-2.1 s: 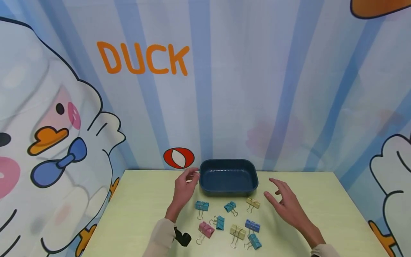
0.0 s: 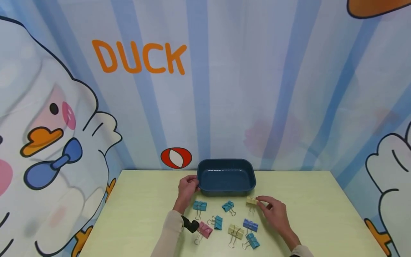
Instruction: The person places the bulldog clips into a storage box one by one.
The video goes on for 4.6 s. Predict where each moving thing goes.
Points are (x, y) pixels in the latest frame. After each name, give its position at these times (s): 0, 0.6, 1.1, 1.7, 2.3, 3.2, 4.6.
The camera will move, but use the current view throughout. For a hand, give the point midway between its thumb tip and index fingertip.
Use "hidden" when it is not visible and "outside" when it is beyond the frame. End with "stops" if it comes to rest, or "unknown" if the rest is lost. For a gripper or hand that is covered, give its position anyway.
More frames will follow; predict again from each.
small yellow binder clip: (252, 202) (246, 182) (235, 164) (233, 176) (240, 174) stops
dark blue binder clip: (250, 226) (250, 226) (250, 226) (250, 226) (250, 226) (250, 226) (246, 198)
right hand: (252, 194) (248, 176) (238, 160) (230, 159) (236, 167) (248, 213) (244, 194)

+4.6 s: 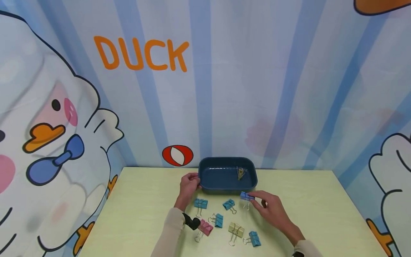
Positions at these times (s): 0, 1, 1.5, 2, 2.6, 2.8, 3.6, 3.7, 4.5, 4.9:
dark blue binder clip: (247, 196) (231, 164) (227, 177) (223, 172) stops
teal binder clip: (254, 238) (254, 238) (254, 238) (254, 238) (254, 238) (254, 238) (254, 238) (255, 236) (256, 216) (250, 192)
right hand: (245, 192) (231, 162) (229, 160) (232, 162) (239, 183) (240, 194) (245, 228) (246, 227) (251, 209) (246, 187)

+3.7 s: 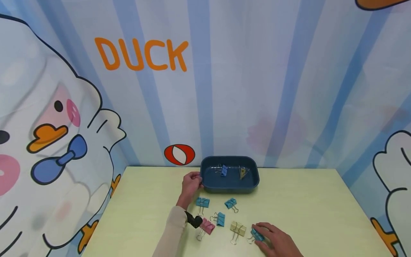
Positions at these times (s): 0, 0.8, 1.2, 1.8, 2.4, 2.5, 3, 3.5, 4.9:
teal binder clip: (257, 235) (258, 215) (252, 191) (238, 165) (237, 160) (237, 160) (240, 169) (244, 180) (244, 180)
right hand: (248, 226) (253, 208) (247, 186) (235, 163) (232, 159) (232, 159) (233, 163) (234, 190) (239, 221)

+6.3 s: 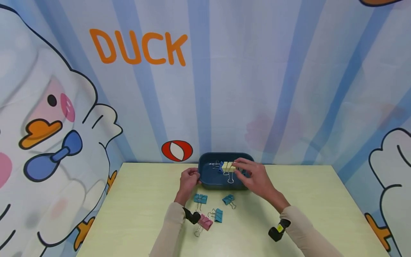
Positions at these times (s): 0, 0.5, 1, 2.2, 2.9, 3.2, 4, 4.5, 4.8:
large yellow binder clip: (229, 167) (229, 155) (221, 176) stops
teal binder clip: (228, 199) (228, 199) (228, 199) (228, 199) (229, 202) (229, 202) (226, 189) (230, 163) (233, 152)
right hand: (230, 165) (231, 154) (229, 154) (225, 195) (226, 195) (226, 197) (225, 185) (228, 162) (230, 151)

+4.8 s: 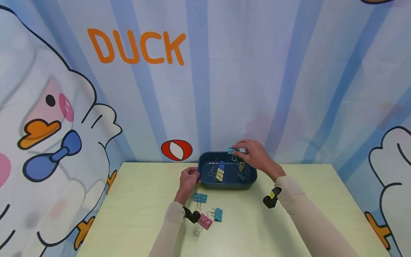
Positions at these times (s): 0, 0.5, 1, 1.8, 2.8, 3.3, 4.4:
teal binder clip: (232, 151) (233, 151) (231, 168) stops
teal binder clip: (218, 215) (218, 215) (218, 215) (218, 215) (218, 215) (217, 206) (233, 155)
right hand: (230, 150) (230, 149) (227, 151) (216, 194) (215, 209) (214, 200) (228, 153)

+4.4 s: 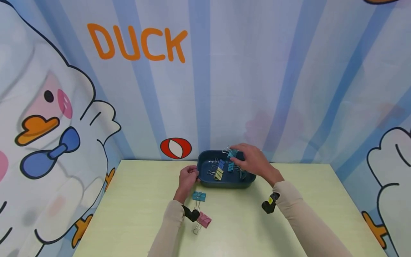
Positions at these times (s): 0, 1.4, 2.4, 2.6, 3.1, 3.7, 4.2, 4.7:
teal binder clip: (232, 153) hidden (237, 180) stops
pink binder clip: (204, 220) (204, 220) (204, 219) (204, 218) (204, 218) (211, 201) (218, 176) (226, 154)
right hand: (228, 152) (213, 182) (203, 213) (203, 211) (205, 210) (211, 195) (218, 174) (226, 154)

